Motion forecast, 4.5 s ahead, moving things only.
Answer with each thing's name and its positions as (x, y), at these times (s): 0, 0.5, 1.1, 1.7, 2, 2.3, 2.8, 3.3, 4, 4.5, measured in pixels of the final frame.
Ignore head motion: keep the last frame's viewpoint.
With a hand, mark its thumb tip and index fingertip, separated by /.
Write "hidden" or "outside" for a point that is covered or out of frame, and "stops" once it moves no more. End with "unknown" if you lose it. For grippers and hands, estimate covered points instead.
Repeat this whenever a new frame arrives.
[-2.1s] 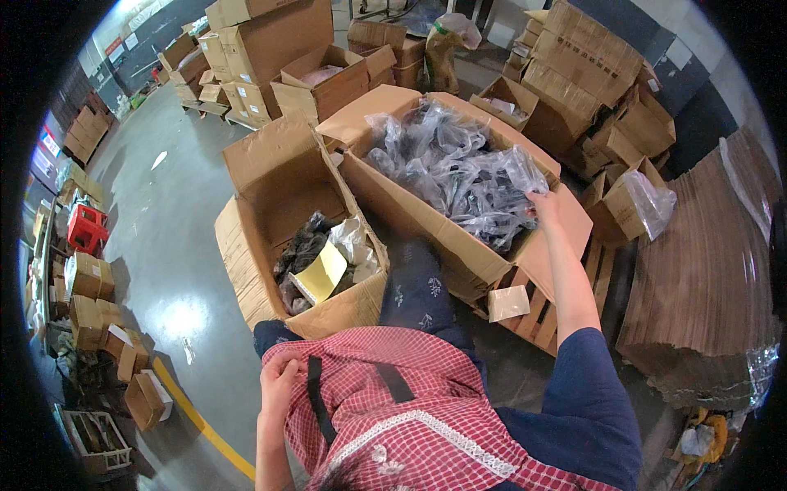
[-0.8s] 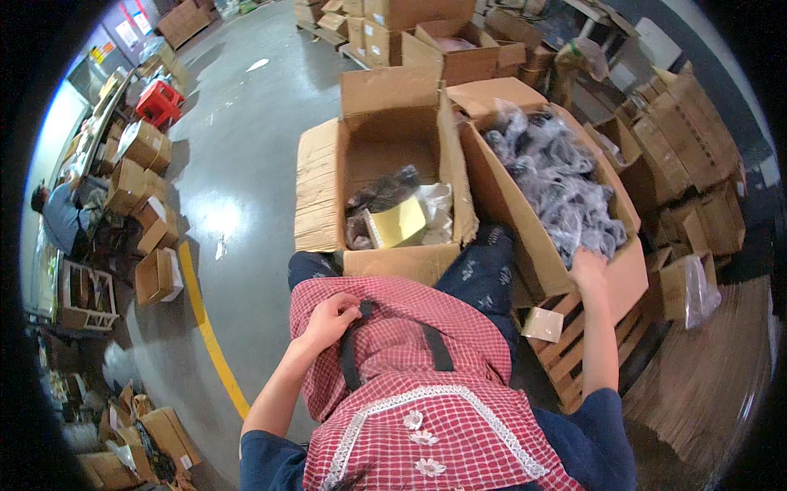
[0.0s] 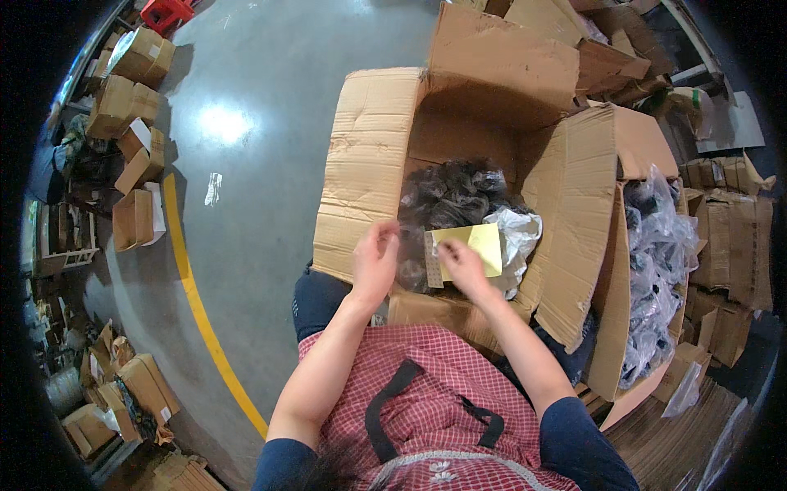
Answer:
stack of black curved parts: hidden hidden hidden (525, 186) (450, 223) (448, 233) (467, 266) (500, 249) (520, 227) (507, 252)
clear plastic bag: hidden hidden hidden (523, 180) (444, 210) (442, 256) (442, 296) (472, 271) (468, 241) (437, 193)
left hand: (394, 238)/(394, 227) (399, 242)/(402, 229) (400, 232)/(401, 224) (402, 225)/(398, 214) (450, 240)/(437, 207) (438, 257)/(442, 212) (450, 304)/(477, 250) (456, 260)/(460, 258) (430, 231)/(439, 221) (459, 259)/(458, 208)
right hand: (435, 252)/(443, 245) (469, 194)/(478, 180) (483, 193)/(486, 185) (527, 193)/(531, 182) (451, 260)/(457, 227) (470, 298)/(455, 277) (480, 271)/(470, 240) (527, 252)/(524, 237) (542, 239)/(541, 221) (523, 261)/(522, 246)

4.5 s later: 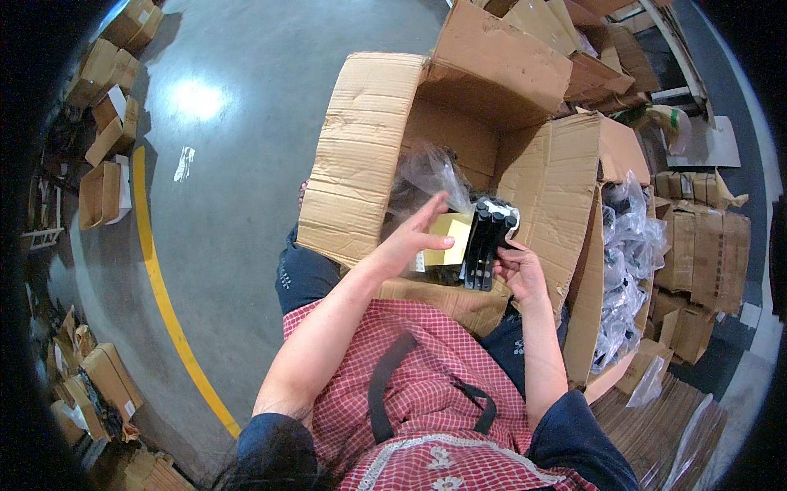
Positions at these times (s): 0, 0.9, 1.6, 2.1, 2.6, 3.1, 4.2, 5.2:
stack of black curved parts: (487, 242) (462, 253) (486, 283) (482, 262) (467, 269) (371, 198) (443, 388) (460, 388)
yellow sticker sheet: (446, 239) (446, 239) (446, 239) (446, 239) (446, 239) (450, 240) (526, 445) (510, 464)
left hand: (449, 243)/(447, 195) (446, 273)/(458, 235) (474, 309)/(473, 309) (467, 278)/(476, 267) (455, 289)/(438, 299) (389, 227)/(395, 246) (470, 413)/(476, 403) (468, 419)/(476, 406)
right hand: (503, 251)/(500, 237) (466, 243)/(466, 232) (515, 285)/(473, 239) (487, 270)/(481, 246) (464, 276)/(467, 249) (414, 253)/(418, 242) (500, 408)/(513, 390) (500, 413)/(510, 406)

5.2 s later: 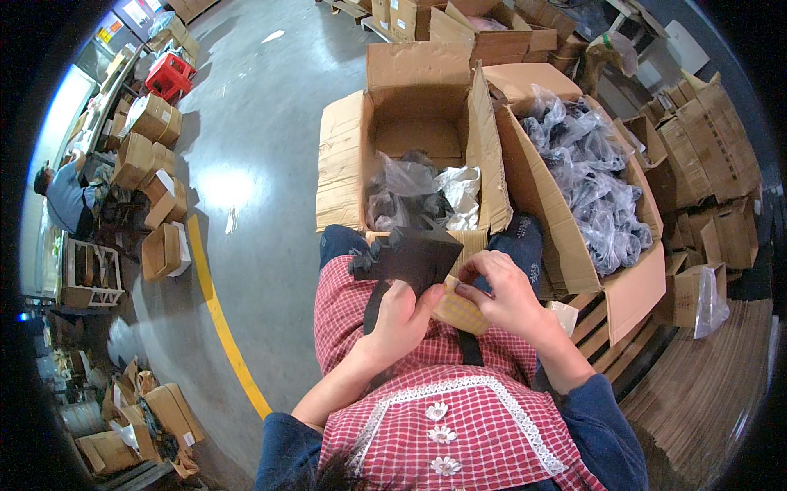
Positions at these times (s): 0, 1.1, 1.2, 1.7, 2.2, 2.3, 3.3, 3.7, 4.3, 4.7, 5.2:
stack of black curved parts: (408, 258) (429, 254) (428, 254) (435, 253) (445, 263) (450, 263) (456, 269) (431, 251) (430, 251) (443, 258) (466, 276)
yellow sticker sheet: (460, 307) (450, 323) (450, 323) (449, 325) (451, 330) (455, 330) (457, 335) (460, 326) (456, 320) (457, 327) (461, 337)
left hand: (431, 295)/(436, 282) (446, 294)/(438, 299) (447, 294)/(439, 299) (449, 294)/(441, 306) (452, 301)/(449, 306) (453, 299)/(451, 308) (457, 305)/(452, 314) (443, 288)/(437, 298) (441, 291)/(438, 283) (448, 294)/(445, 301) (461, 314)/(456, 310)
right hand: (466, 289)/(469, 276) (466, 264)/(470, 257) (464, 261)/(468, 253) (474, 266)/(471, 246) (469, 252)/(460, 236) (476, 252)/(467, 230) (476, 270)/(470, 233) (482, 291)/(482, 273) (479, 313)/(481, 300) (485, 316)/(480, 302) (471, 261)/(467, 238)

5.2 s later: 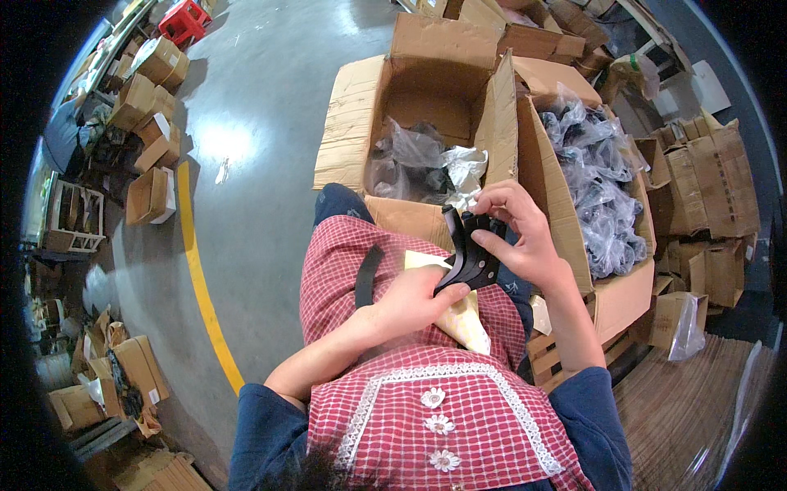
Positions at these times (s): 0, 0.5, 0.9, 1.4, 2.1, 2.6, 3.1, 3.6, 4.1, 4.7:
stack of black curved parts: (472, 250) (481, 259) (475, 264) (473, 265) (481, 282) (488, 288) (486, 294) (470, 294) (481, 289) (492, 290)
left hand: (461, 289)/(453, 285) (461, 283)/(457, 294) (467, 291)/(456, 301) (471, 296)/(454, 306) (472, 320)/(456, 314) (474, 325)/(459, 318) (475, 311)/(458, 316) (474, 313)/(462, 310) (471, 314)/(456, 315) (469, 319)/(460, 319)
right hand: (481, 235)/(483, 210) (495, 246)/(507, 212) (495, 274)/(496, 261) (485, 281)/(494, 277) (471, 253)/(483, 245) (485, 257)/(473, 223) (495, 279)/(474, 250) (477, 299)/(466, 278) (482, 262)/(477, 229) (514, 267)/(479, 246)

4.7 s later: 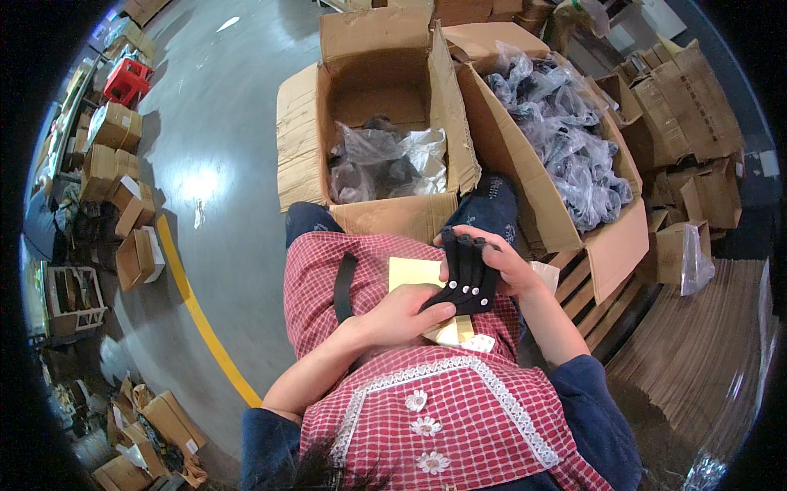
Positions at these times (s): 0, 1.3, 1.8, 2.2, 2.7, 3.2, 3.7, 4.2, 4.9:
stack of black curved parts: (467, 275) (534, 207) (498, 201) (498, 205) (491, 199) (482, 233) (467, 247) (477, 216) (412, 279)
clear plastic bag: (366, 145) (366, 145) (366, 145) (367, 133) (369, 196) (446, 240) (437, 242) (415, 221) (379, 295)
yellow sticker sheet: (437, 301) (373, 180) (404, 170) stops
left hand: (450, 310)/(444, 310) (354, 175)/(341, 169) (342, 161)/(348, 134) (335, 134)/(335, 132) (372, 166)/(362, 145) (439, 222)/(438, 218) (434, 225)/(431, 215) (459, 244)/(454, 206) (376, 294)/(375, 263)
right hand: (481, 248)/(445, 232) (523, 198)/(533, 187) (483, 216)/(502, 197) (489, 208)/(506, 193) (532, 175)/(495, 174) (500, 209)/(486, 206) (478, 241)/(474, 225) (489, 214)/(474, 211) (410, 305)/(402, 272)

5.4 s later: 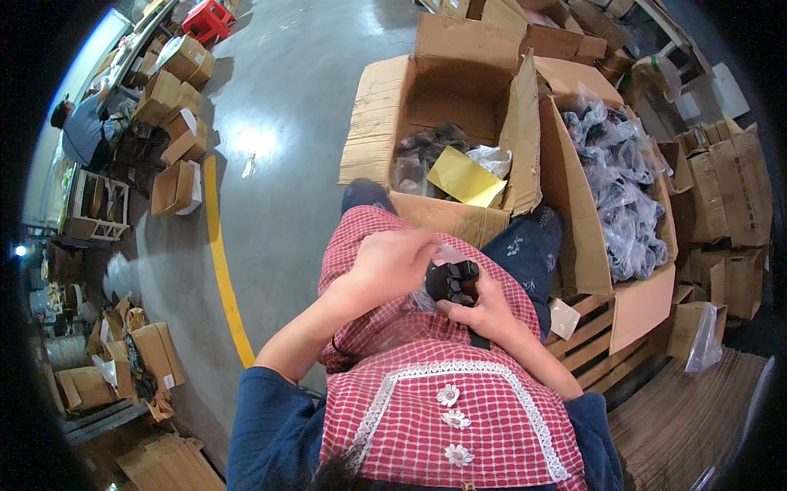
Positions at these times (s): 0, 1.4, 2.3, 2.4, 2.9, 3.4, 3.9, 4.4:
stack of black curved parts: (451, 281) (446, 256) (499, 238) (512, 242) (561, 243) (528, 281) (492, 254) (486, 299)
clear plastic bag: (428, 280) (435, 287) (469, 236) (476, 239) (442, 195) (476, 148) stops
left hand: (431, 248)/(432, 244) (428, 279)/(432, 256) (439, 234)/(446, 221) (442, 231)/(454, 204) (413, 184)/(415, 185) (499, 231)/(539, 284) (483, 277)/(491, 235) (479, 271)/(491, 280)
right hand: (439, 307)/(446, 271) (435, 268)/(435, 249) (504, 224)/(513, 210) (518, 224)/(521, 213) (580, 229)/(568, 226) (554, 264)/(534, 232) (503, 251)/(509, 215) (501, 279)/(497, 260)

